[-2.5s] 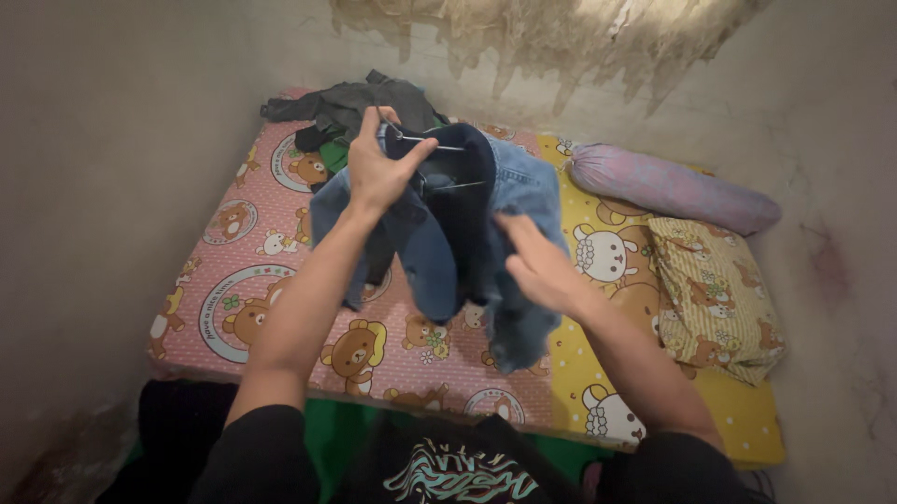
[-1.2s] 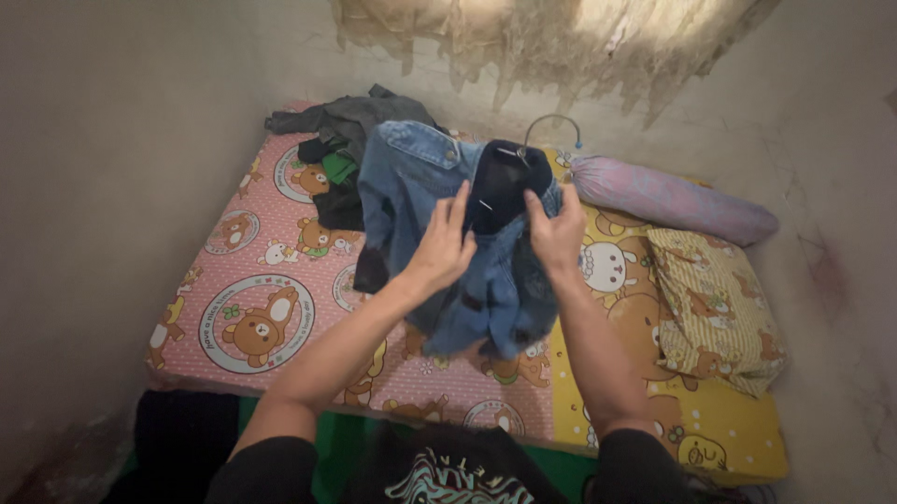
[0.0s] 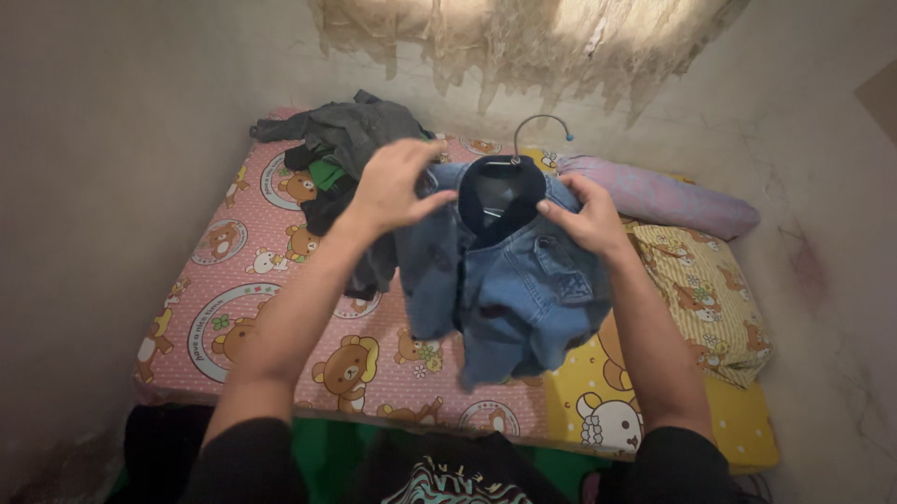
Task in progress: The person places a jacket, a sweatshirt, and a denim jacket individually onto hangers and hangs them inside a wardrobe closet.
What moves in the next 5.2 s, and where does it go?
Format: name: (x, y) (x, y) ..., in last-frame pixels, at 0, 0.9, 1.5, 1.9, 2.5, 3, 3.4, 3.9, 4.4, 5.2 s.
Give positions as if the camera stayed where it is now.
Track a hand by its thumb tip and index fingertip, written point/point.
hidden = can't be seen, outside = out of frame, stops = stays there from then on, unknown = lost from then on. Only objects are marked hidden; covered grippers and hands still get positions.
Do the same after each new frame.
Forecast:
blue denim jacket with navy collar: (491, 273) (470, 255) (455, 284) (407, 289) (256, 463) outside outside hidden hidden hidden
metal hanger with blue tip: (512, 168) (494, 162) (442, 200) (381, 213) (126, 417) outside hidden hidden hidden hidden
left hand: (451, 197)/(437, 150) (459, 188)/(437, 181) (400, 226)/(390, 225) (312, 284)/(295, 282) outside outside unknown
right hand: (542, 204)/(547, 189) (540, 195)/(547, 202) (501, 222)/(500, 221) (443, 213)/(443, 212) (232, 333)/(226, 327) outside outside unknown

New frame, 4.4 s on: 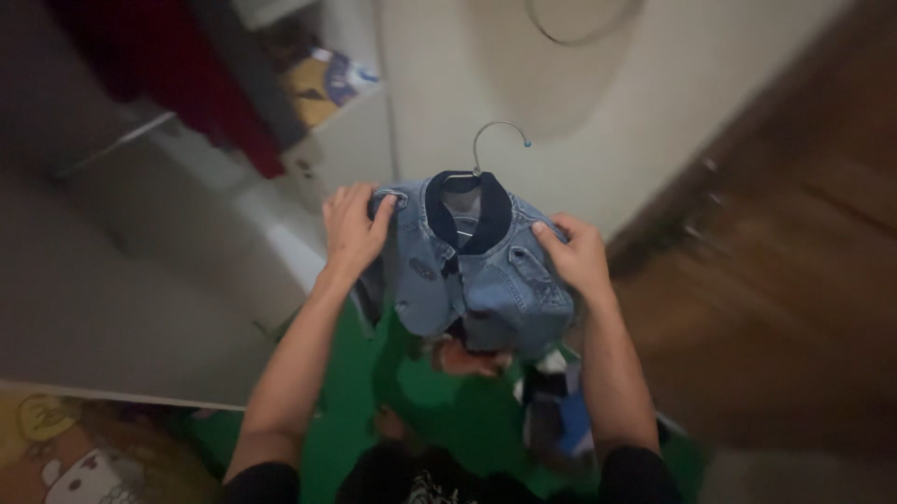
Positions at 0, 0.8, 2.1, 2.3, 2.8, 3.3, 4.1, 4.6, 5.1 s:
blue denim jacket with navy collar: (465, 273) (191, 43) outside outside outside outside outside outside outside
metal hanger with blue tip: (475, 178) outside outside outside outside outside outside outside hidden
left hand: (392, 201)/(380, 193) (100, 14)/(83, 3) outside outside outside outside outside outside (162, 4)/outside
right hand: (537, 226)/(539, 228) (304, 55)/(290, 61) outside outside outside outside outside outside outside

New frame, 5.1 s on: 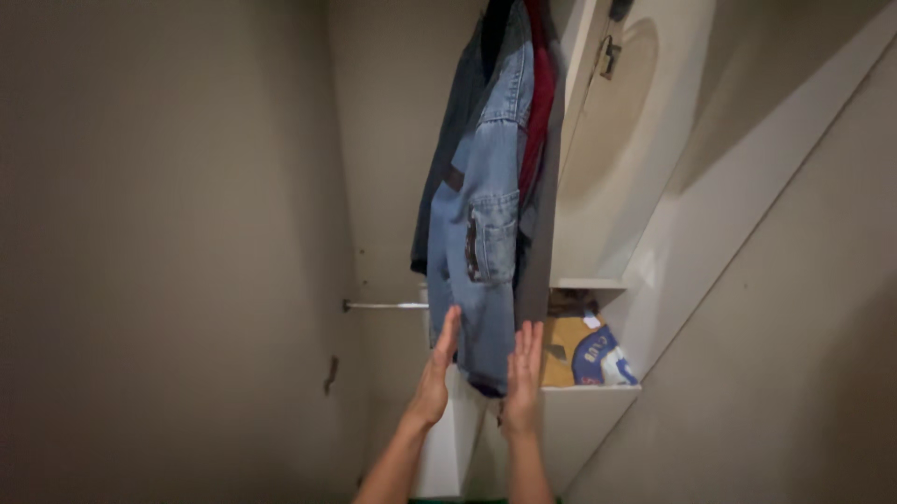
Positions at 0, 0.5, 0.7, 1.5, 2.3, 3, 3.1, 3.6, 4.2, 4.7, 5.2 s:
blue denim jacket with navy collar: (474, 203) (469, 279) (469, 279) (469, 279) hidden hidden hidden hidden hidden hidden hidden
left hand: (433, 348)/(449, 312) (380, 502)/(389, 449) outside outside unknown
right hand: (527, 356)/(539, 326) (528, 503)/(528, 457) outside outside unknown

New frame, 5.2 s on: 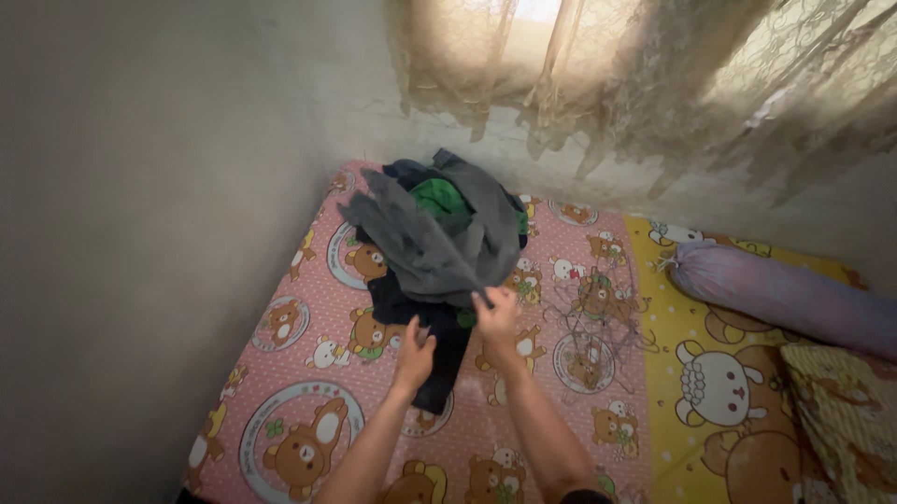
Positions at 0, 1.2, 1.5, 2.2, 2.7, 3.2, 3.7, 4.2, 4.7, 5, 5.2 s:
grey denim jacket: (442, 245) outside outside (555, 443) (562, 417) (563, 416) (558, 435) (480, 471) outside outside outside
purple wire hanger: hidden hidden hidden hidden (604, 331) (599, 324) (643, 360) (695, 414) outside outside outside
left hand: (432, 335)/(416, 315) outside outside/(495, 486) (550, 390)/(535, 373) (565, 378)/(548, 360) (558, 371)/(535, 359) (546, 356)/(542, 363) (473, 445)/(458, 364) outside outside outside
right hand: (476, 293)/(483, 289) outside outside/(613, 497) (605, 379)/(612, 371) (596, 345)/(623, 341) (609, 335)/(629, 338) (669, 363)/(642, 347) (674, 489)/(621, 470) outside outside outside

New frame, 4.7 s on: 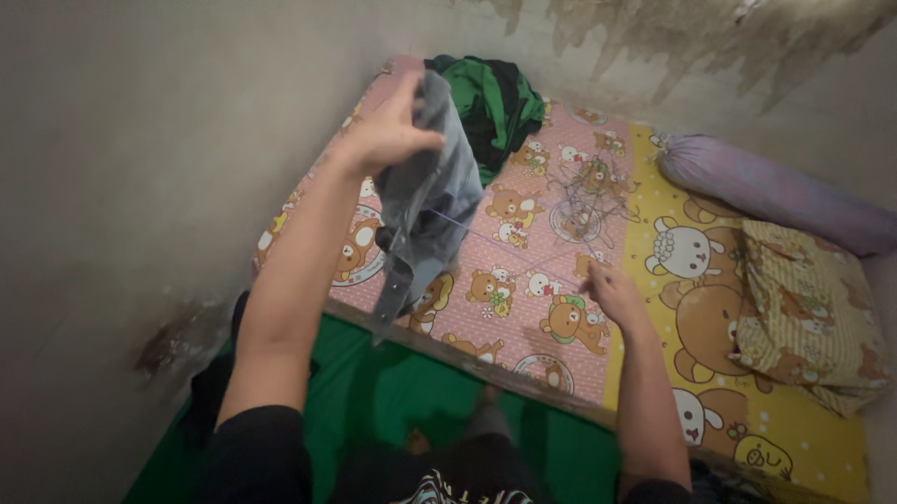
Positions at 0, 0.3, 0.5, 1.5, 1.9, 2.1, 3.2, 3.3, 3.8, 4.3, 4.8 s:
grey denim jacket: (425, 196) (437, 204) (458, 196) (492, 174) (463, 197) (472, 186) (480, 171) (485, 170) (504, 176) (479, 136) (454, 167)
purple wire hanger: (533, 231) (553, 192) (566, 180) (547, 117) (495, 104) (457, 111) (472, 63) (480, 56) (476, 59) (498, 8) (449, 15)
left hand: (441, 139)/(431, 75) (432, 126)/(439, 81) (440, 109)/(451, 74) (564, 96)/(533, 69) (520, 99)/(460, 58) (481, 104)/(419, 79) (494, 49)/(444, 38) (517, 55)/(471, 35) (493, 45)/(453, 33) (496, 181)/(475, 169) (446, 175)/(414, 169)
right hand: (591, 262)/(584, 284) (611, 238)/(614, 264) (631, 238)/(634, 256) (545, 224)/(537, 218) (506, 148)/(509, 154) (535, 79)/(537, 85) (526, 106)/(529, 105) (527, 102)/(523, 94) (540, 74)/(550, 84) (568, 39)/(577, 55) (522, 45)/(529, 60)

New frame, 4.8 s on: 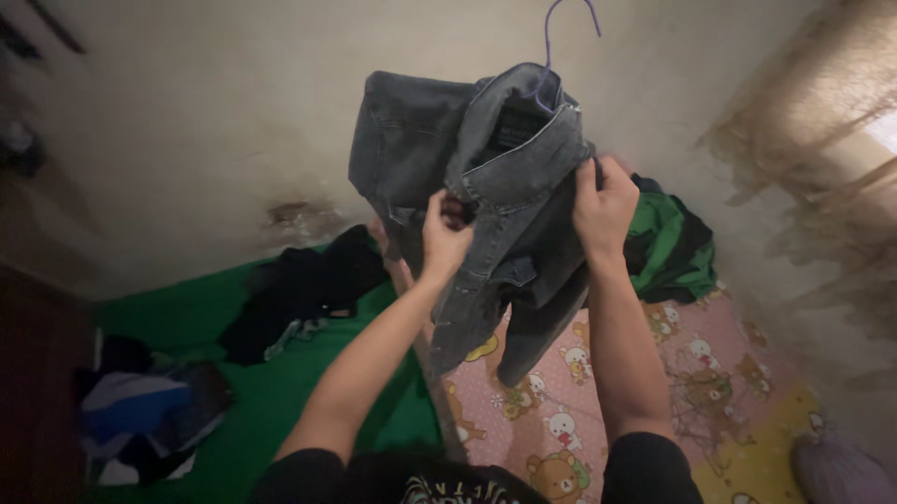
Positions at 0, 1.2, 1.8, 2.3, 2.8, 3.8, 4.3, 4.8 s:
grey denim jacket: (476, 210) (337, 198) (263, 175) (207, 186) (101, 167) outside outside outside
purple wire hanger: (541, 98) (362, 66) (279, 21) (168, 40) (21, 9) outside outside hidden
left hand: (476, 216)/(456, 193) (342, 189)/(331, 176) (295, 198)/(291, 188) (203, 199)/(203, 190) (134, 173)/(131, 176) outside outside outside
right hand: (587, 158)/(591, 176) (427, 116)/(440, 132) (350, 78)/(366, 96) (257, 82)/(277, 93) (137, 51)/(162, 60) outside outside outside

